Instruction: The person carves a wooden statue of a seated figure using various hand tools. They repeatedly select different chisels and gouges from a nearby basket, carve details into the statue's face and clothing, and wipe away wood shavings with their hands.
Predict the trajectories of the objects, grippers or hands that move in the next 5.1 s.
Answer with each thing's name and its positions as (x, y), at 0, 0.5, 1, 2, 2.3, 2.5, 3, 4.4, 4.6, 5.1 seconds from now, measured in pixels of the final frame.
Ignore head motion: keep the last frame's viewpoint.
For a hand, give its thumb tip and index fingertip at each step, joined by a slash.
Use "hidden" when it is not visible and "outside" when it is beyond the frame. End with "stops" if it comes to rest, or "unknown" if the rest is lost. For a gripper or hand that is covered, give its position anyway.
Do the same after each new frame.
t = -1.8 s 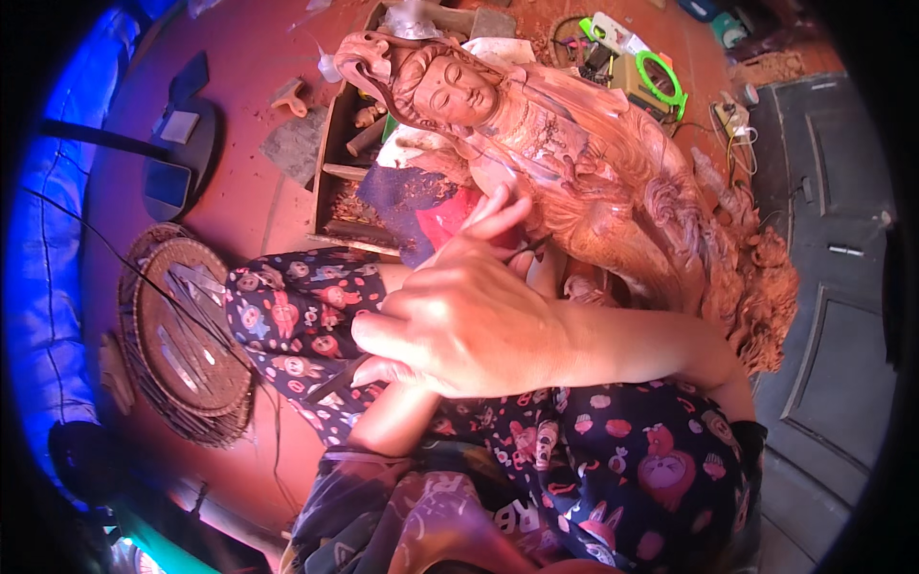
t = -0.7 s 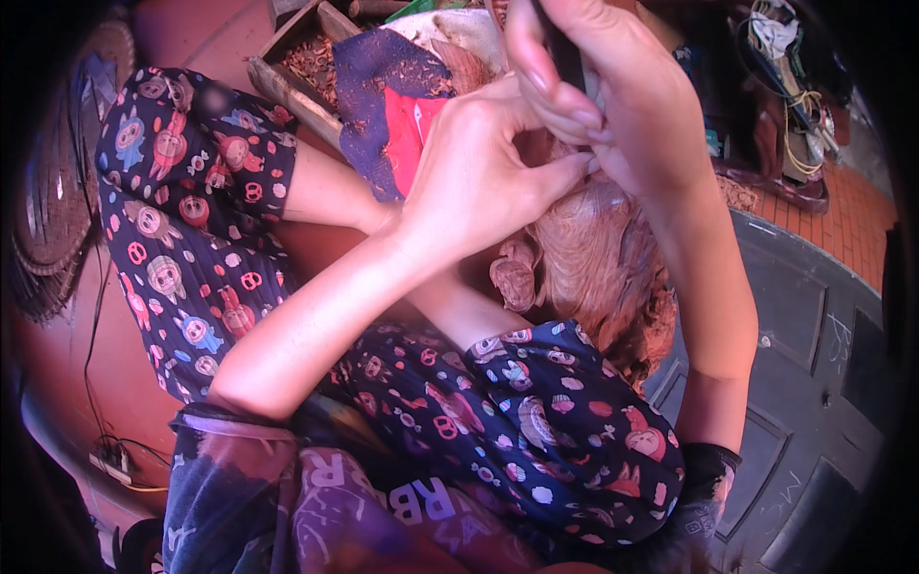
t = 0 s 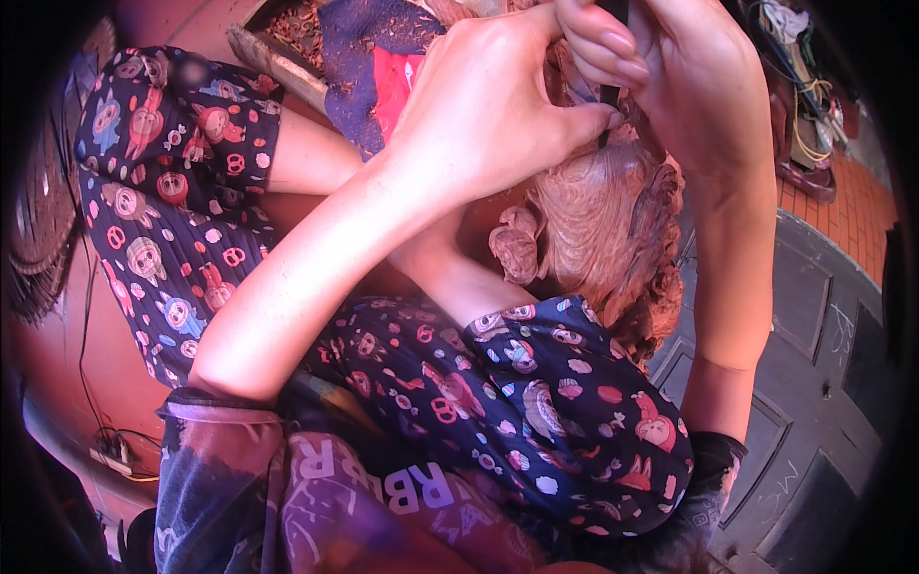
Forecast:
narrow dark carving blade: (613, 29) (610, 80) (597, 69) (595, 66) (597, 66) hidden hidden (561, 44) (463, 41) (180, 139)
left hand: (605, 111)/(602, 58) (611, 113)/(620, 48) (567, 87)/(546, 41) (560, 86)/(522, 49) (563, 79)/(528, 40) (569, 79)/(543, 40) (578, 67)/(521, 25) (579, 77)/(580, 40) (520, 98)/(515, 72) (433, 174)/(433, 155)

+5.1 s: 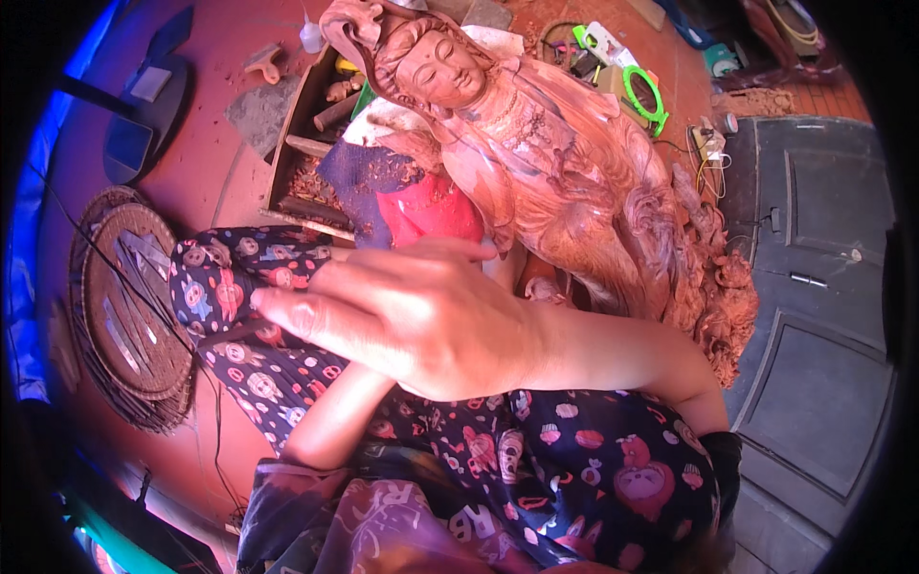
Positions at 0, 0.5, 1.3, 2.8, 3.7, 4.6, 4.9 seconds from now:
narrow dark carving blade: (258, 314) (275, 318) (155, 323) hidden hidden hidden hidden
wide steel blade with angled tip: hidden hidden (147, 282) (147, 282) (139, 277) (119, 320) (242, 353)
left hand: (472, 258)/(467, 242) (404, 312)/(401, 295) (178, 348)/(174, 347) (154, 303)/(152, 307) (162, 283)/(157, 286) (144, 316)/(148, 310) (290, 354)/(292, 327)
right hand: (336, 344)/(260, 296) (337, 376)/(253, 351) (422, 326)/(377, 319) (435, 323)/(413, 312) (445, 319)/(425, 302) (397, 328)/(367, 304) (355, 381)/(281, 385)

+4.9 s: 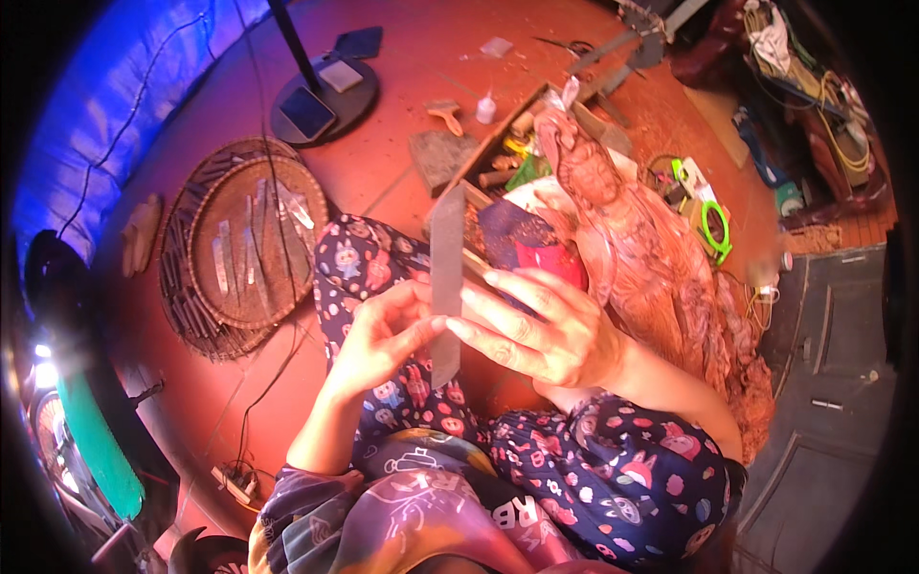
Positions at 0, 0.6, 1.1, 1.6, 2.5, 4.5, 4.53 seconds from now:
wide steel blade with angled tip: (447, 287) (475, 322) (612, 290) (560, 296) (557, 298) stops
left hand: (443, 320)/(448, 305) (576, 321)/(566, 307) (620, 312)/(606, 289) (633, 314)/(598, 255) (627, 300)/(592, 257) (627, 308)/(589, 258) (627, 310)/(590, 260)
right hand: (501, 344)/(458, 321) (481, 333)/(463, 252) (483, 365)/(522, 330) (486, 326)/(514, 292) (477, 341)/(500, 302) (482, 336)/(511, 311) (482, 340)/(511, 315)

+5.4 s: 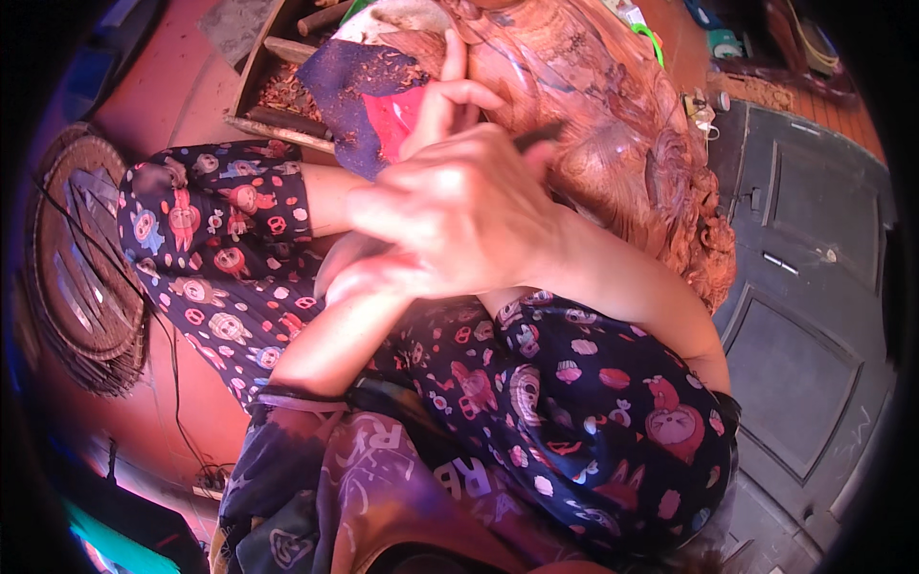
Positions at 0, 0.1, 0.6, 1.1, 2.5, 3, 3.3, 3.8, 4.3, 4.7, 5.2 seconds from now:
wide steel blade with angled tip: (435, 205) (427, 204) (449, 206) (410, 184) (441, 207) (481, 238) (477, 232) (474, 231) (488, 240) (500, 250) (487, 225)
left hand: (550, 157)/(499, 106) (545, 151)/(489, 103) (550, 163)/(483, 98) (521, 158)/(458, 31) (542, 150)/(481, 108) (559, 147)/(497, 122) (545, 144)/(498, 126) (554, 141)/(504, 122) (563, 151)/(510, 118) (571, 197)/(533, 152) (544, 156)/(528, 132)
right hand: (342, 292)/(391, 223) (337, 304)/(384, 228) (354, 296)/(380, 229) (323, 283)/(352, 206) (380, 327)/(399, 254) (444, 358)/(447, 292) (448, 353)/(446, 290) (442, 345)/(450, 282) (450, 368)/(454, 299) (469, 391)/(467, 321) (469, 381)/(463, 309)

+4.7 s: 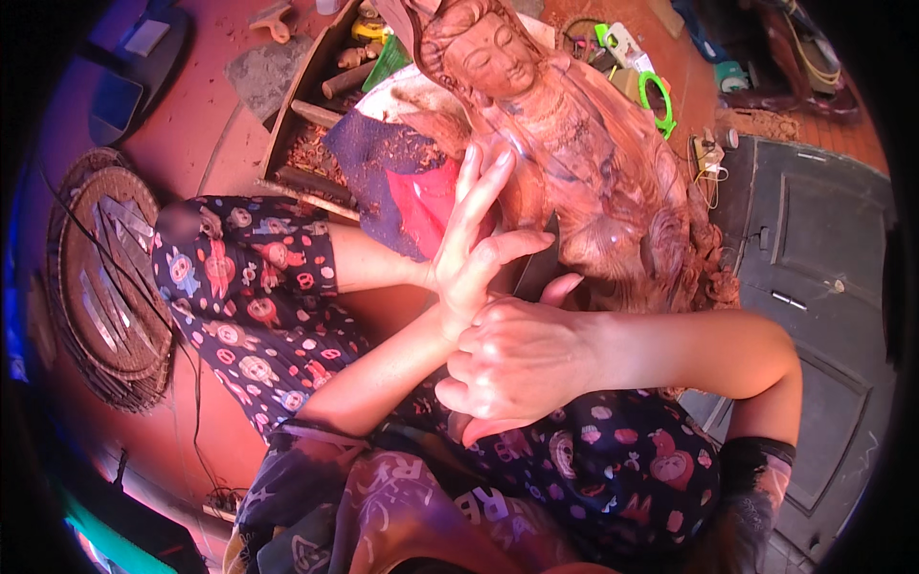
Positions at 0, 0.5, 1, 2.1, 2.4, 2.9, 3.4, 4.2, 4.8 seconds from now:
wide steel blade with angled tip: (510, 319) (499, 296) (513, 294) (492, 293) (489, 362) (532, 280) (102, 303) (136, 311) (136, 311)
flat dark steel scraper: hidden hidden hidden hidden hidden hidden hidden (123, 292) (375, 268)
left hand: (576, 270)/(543, 230) (553, 230)/(539, 211) (565, 237)/(547, 219) (552, 238)/(533, 220) (569, 325)/(565, 308) (583, 388)/(560, 342) (139, 310)/(130, 319) (139, 310)/(136, 315) (361, 339)/(336, 310)
right hand: (477, 439)/(478, 378) (477, 431)/(475, 369) (472, 420)/(473, 362) (449, 412)/(450, 361) (449, 445)/(392, 429) (519, 341)/(465, 350) (550, 329)/(495, 313) (538, 348)/(492, 328) (542, 208)/(414, 162)

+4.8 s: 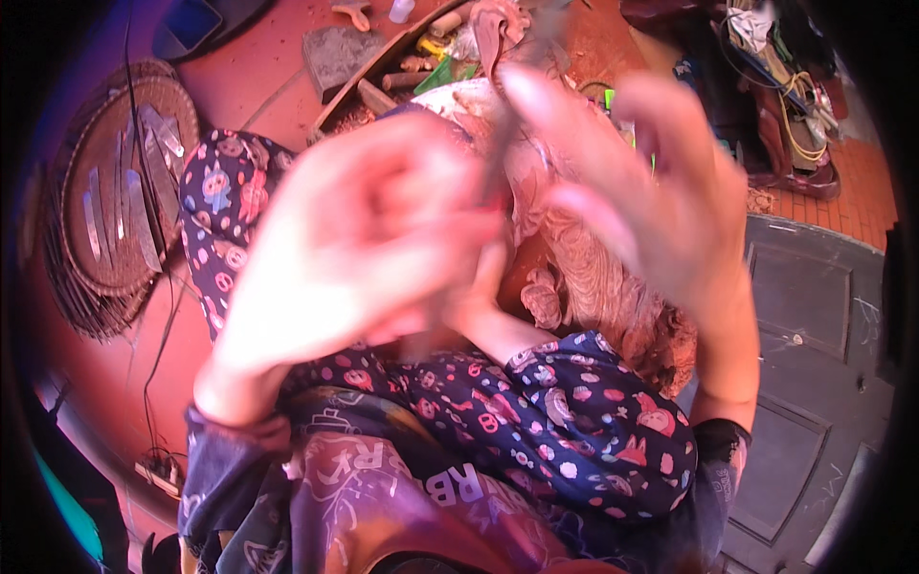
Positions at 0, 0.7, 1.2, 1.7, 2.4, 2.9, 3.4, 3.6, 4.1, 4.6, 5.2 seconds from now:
flat dark steel scraper: (495, 165) (614, 114) (595, 147) (587, 147) (589, 145) (587, 141) (585, 143) (584, 154) (579, 172) (579, 153) (584, 158)
left hand: (466, 212)/(444, 194) (593, 171)/(608, 122) (586, 181)/(586, 123) (588, 169)/(579, 122) (588, 164)/(578, 129) (589, 153)/(583, 123) (591, 149)/(597, 107) (587, 151)/(593, 102) (586, 174)/(592, 117) (579, 154)/(578, 116) (578, 154)/(579, 115)
right hand: (587, 175)/(547, 110) (589, 129)/(592, 120) (578, 143)/(579, 135) (579, 128)/(574, 134) (584, 124)/(578, 136) (590, 119)/(580, 124) (599, 107)/(598, 110) (581, 120)/(575, 115) (581, 146)/(581, 160) (576, 130)/(571, 141) (583, 135)/(570, 132)

